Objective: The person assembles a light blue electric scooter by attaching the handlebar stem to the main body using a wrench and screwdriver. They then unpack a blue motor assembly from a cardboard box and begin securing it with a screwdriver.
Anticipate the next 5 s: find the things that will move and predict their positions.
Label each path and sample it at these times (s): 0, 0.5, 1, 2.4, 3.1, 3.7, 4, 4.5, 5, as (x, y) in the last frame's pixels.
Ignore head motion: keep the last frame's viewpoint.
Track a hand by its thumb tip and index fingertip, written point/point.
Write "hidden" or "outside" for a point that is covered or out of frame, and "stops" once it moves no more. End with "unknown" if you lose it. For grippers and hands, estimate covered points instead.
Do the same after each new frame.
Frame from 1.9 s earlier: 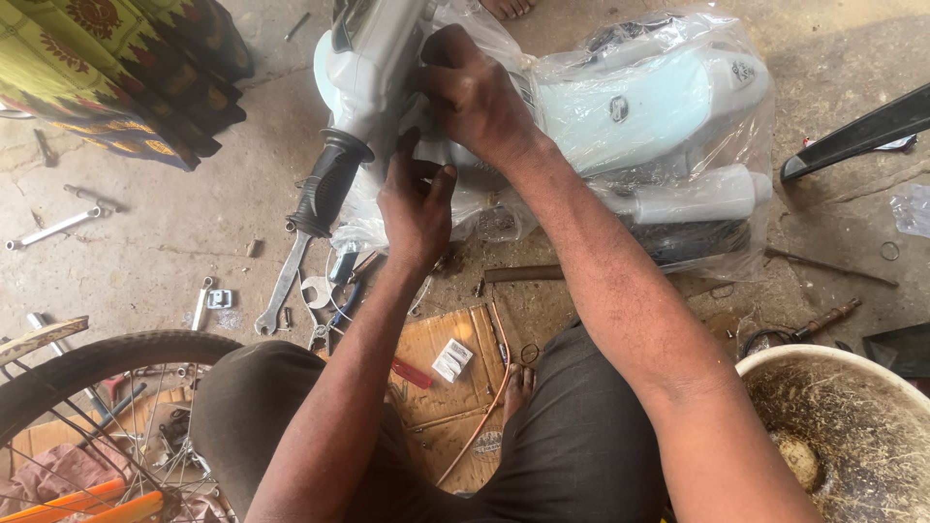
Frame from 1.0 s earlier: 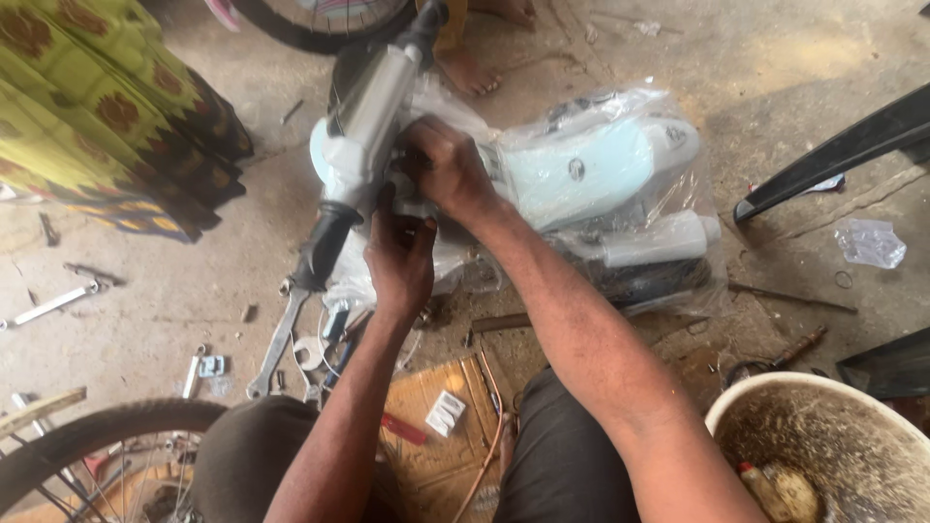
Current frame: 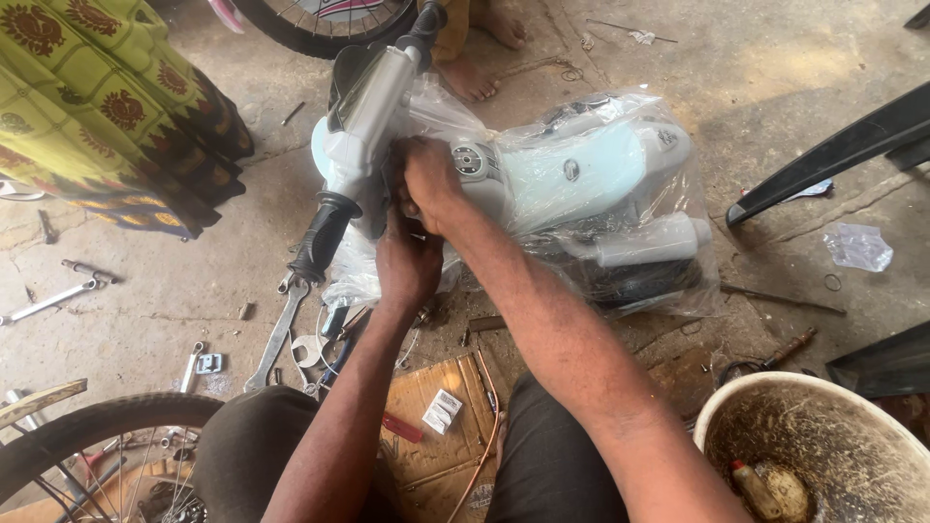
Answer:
left hand: (437, 229)/(403, 201) (425, 220)/(404, 202) (432, 223)/(408, 192) (430, 231)/(406, 201) (430, 223)/(396, 188) (415, 224)/(394, 198) (367, 228)/(354, 219) (367, 225)/(323, 202) (367, 224)/(322, 199)
right hand: (396, 140)/(390, 159) (393, 135)/(387, 145) (401, 131)/(392, 142) (406, 154)/(401, 160) (421, 159)/(413, 165) (401, 151)/(398, 160) (400, 143)/(394, 159) (405, 147)/(402, 160) (403, 153)/(398, 157)

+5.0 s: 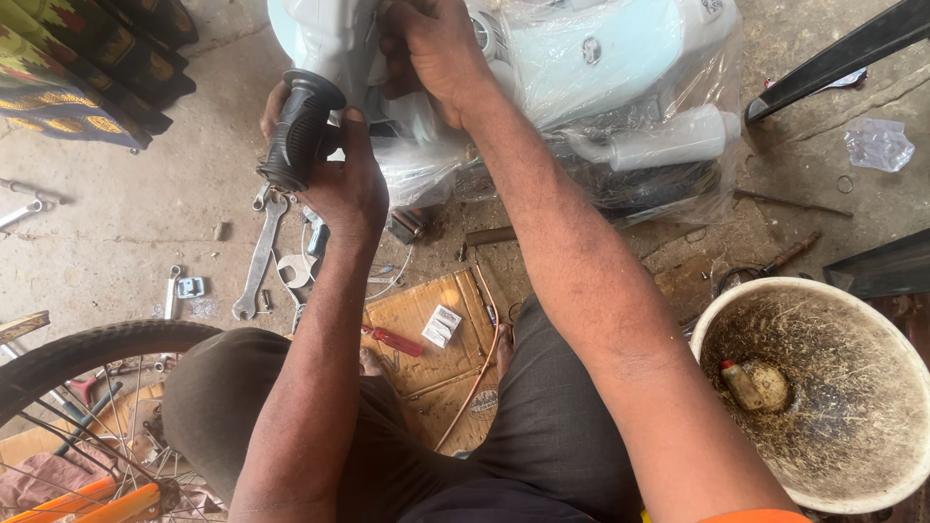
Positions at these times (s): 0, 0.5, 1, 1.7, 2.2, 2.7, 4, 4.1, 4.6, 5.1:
light blue toy scooter in plastic wrap: (509, 80) (503, 80) (495, 87) (495, 90) (493, 92) (495, 91) (507, 93) (496, 96) (496, 109) (486, 154)
left hand: (349, 115)/(290, 81) (349, 112)/(303, 61) (322, 105)/(287, 54) (332, 107)/(299, 52) (335, 105)/(296, 53) (337, 106)/(302, 53) (357, 116)/(291, 72) (351, 129)/(314, 107) (473, 191)/(455, 169) (439, 203)/(420, 179)
right hand: (388, 18)/(381, 24) (387, 1)/(382, 20) (384, 12)/(375, 20) outside/(371, 23) (383, 6)/(374, 9) (382, 11)/(373, 27) (423, 11)/(412, 33) (441, 26)/(444, 40) outside (526, 200)/(535, 177)

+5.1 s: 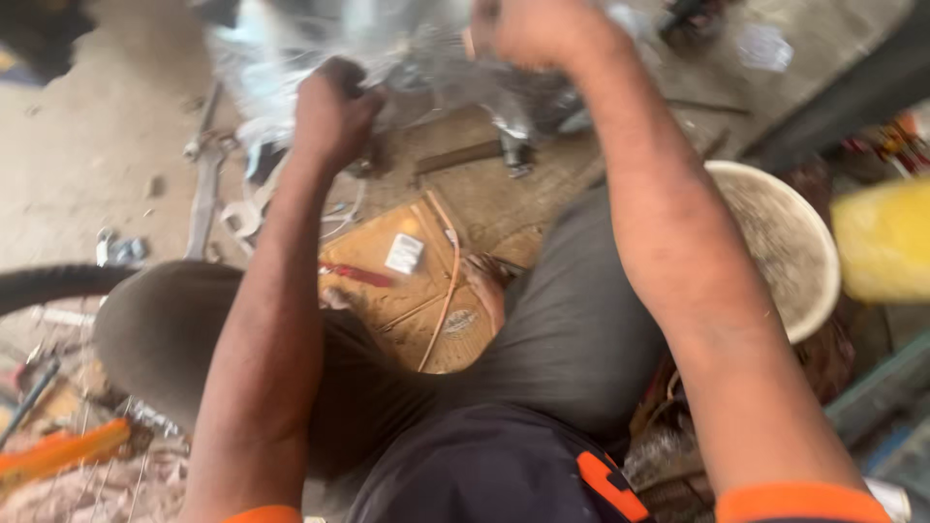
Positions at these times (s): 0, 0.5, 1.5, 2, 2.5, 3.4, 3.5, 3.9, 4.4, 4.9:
light blue toy scooter in plastic wrap: (421, 36) (419, 72) outside outside outside outside outside outside outside outside
small silver metal tool: hidden hidden hidden hidden (514, 177) (573, 45) (589, 3) outside outside (582, 11)
left hand: (382, 91)/(360, 73) (363, 107)/(349, 93) (440, 71)/(427, 37) (418, 89)/(405, 54) (364, 76)/(342, 43) outside outside outside outside outside
right hand: (466, 72)/(471, 52) (419, 197)/(404, 195) (427, 182)/(424, 185) (528, 165)/(535, 152) (505, 167)/(519, 169) outside/(569, 12) outside outside outside outside/(605, 9)

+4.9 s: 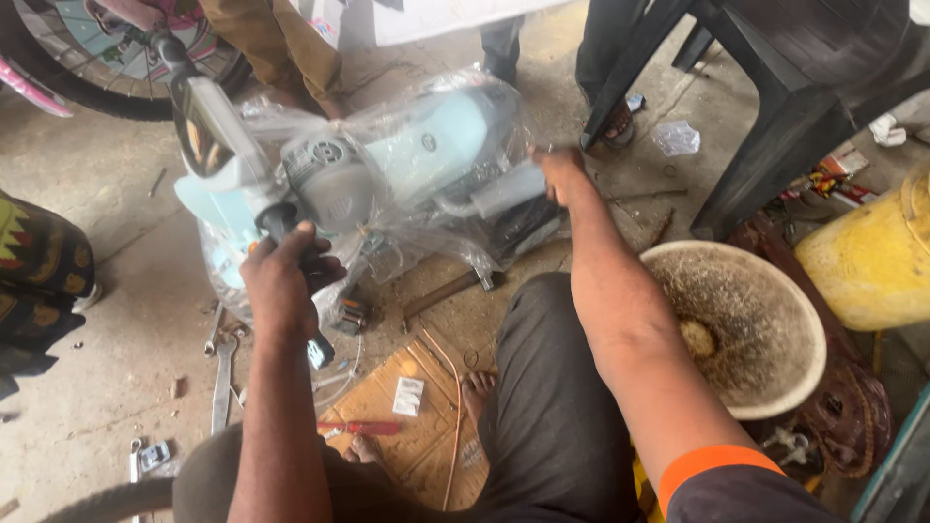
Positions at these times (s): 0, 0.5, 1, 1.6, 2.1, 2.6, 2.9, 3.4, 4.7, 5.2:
light blue toy scooter in plastic wrap: (371, 182) (369, 170) (383, 176) (410, 197) (496, 219) (728, 258) (739, 294) (808, 271) (754, 246) (776, 224)
small silver metal tool: (506, 173) (495, 194) (508, 155) (543, 144) hidden hidden hidden hidden hidden (907, 148)
left hand: (301, 227)/(306, 235) (323, 223)/(317, 220) (327, 228)/(324, 218) (323, 250)/(329, 240) (289, 325)/(334, 303) (561, 311)/(566, 280) (572, 298)/(585, 284) (631, 197)/(643, 203) (621, 107)/(597, 82) (480, 127)/(462, 107)
right hand: (519, 146)/(526, 163) (466, 143)/(472, 172) (500, 124)/(509, 135) (540, 109)/(547, 119) (731, 118)/(722, 136) outside outside outside (896, 281)/(896, 293) (912, 136)/(880, 138)

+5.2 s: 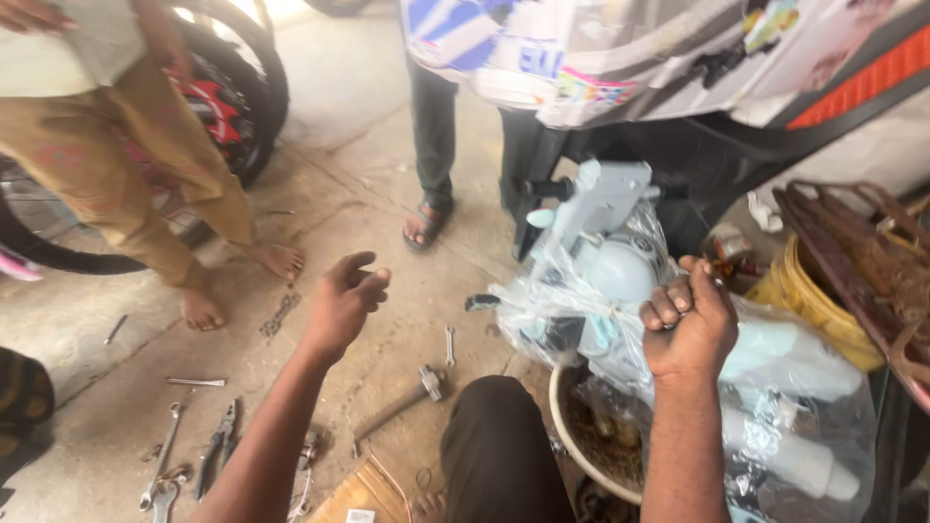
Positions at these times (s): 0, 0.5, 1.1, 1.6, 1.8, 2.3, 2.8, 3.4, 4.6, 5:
small silver metal tool: (703, 270) (390, 257) (411, 319) (402, 324) (397, 316) (400, 318) (397, 320) (400, 318) (365, 317) (367, 432)
printed cardboard box: (639, 58) (639, 58) hidden hidden hidden hidden hidden hidden (235, 418) (185, 401)
left hand: (389, 275)/(378, 257) (272, 391)/(287, 377) (288, 505)/(305, 482) (276, 437)/(280, 428) (276, 438)/(273, 429) (328, 421)/(325, 413) (322, 422)/(307, 409) (324, 414)/(320, 418) (281, 462)/(264, 450) (240, 473)/(211, 440)
right hand: (703, 262)/(685, 264) (416, 219)/(372, 241) (426, 278)/(395, 299) (411, 296)/(384, 306) (403, 288)/(382, 295) (404, 285)/(387, 293) (402, 285)/(383, 295) (404, 284)/(387, 294) (341, 331)/(337, 323) (374, 447)/(369, 434)

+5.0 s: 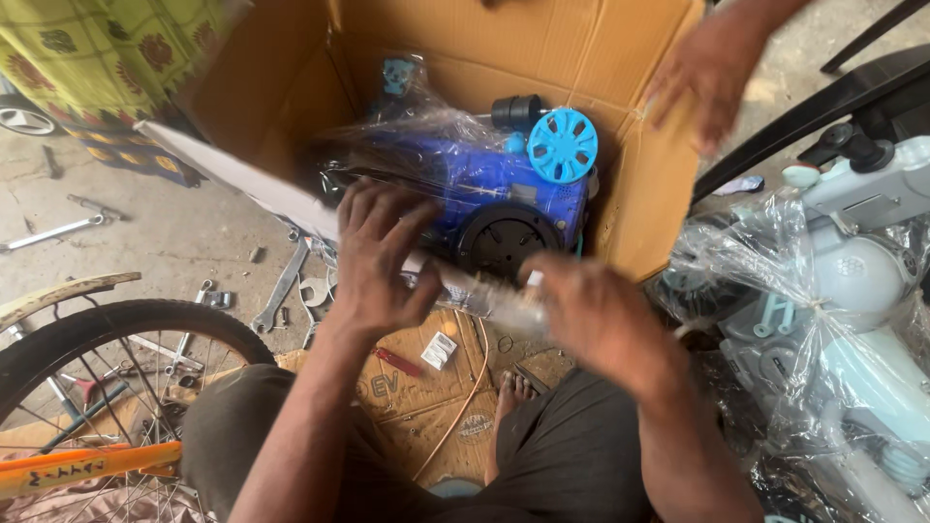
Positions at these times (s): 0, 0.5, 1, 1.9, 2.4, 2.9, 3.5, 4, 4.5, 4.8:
small silver metal tool: (535, 280) (467, 345) (491, 291) (496, 247) (559, 235) (520, 257) (570, 230) (571, 245) (585, 228) (585, 223)
printed cardboard box: (436, 160) (462, 210) (464, 224) (458, 197) stops
blue motor assembly with light blue hub: (487, 171) (487, 171) (487, 171) (475, 184) (480, 190) (483, 198) (491, 205) (492, 206) (493, 208) (491, 200)
black plastic toy wheel: (509, 240) (509, 240) (507, 248) (505, 236) (493, 247) (496, 289) stops
left hand: (435, 250)/(427, 208) (416, 298)/(395, 273) (387, 264)/(374, 261) (433, 205)/(440, 178) (441, 181)/(435, 172) (500, 258)/(497, 255) (479, 213)/(485, 193) (510, 204)/(492, 169) (514, 201)/(501, 172) (516, 160)/(485, 157)
right hand: (536, 297)/(534, 284) (478, 351)/(466, 341) (484, 292)/(482, 291) (486, 248)/(488, 237) (541, 235)/(541, 235) (520, 253)/(518, 254) (563, 222)/(560, 225) (561, 238)/(559, 241) (557, 235)/(561, 227) (557, 233)/(561, 220)

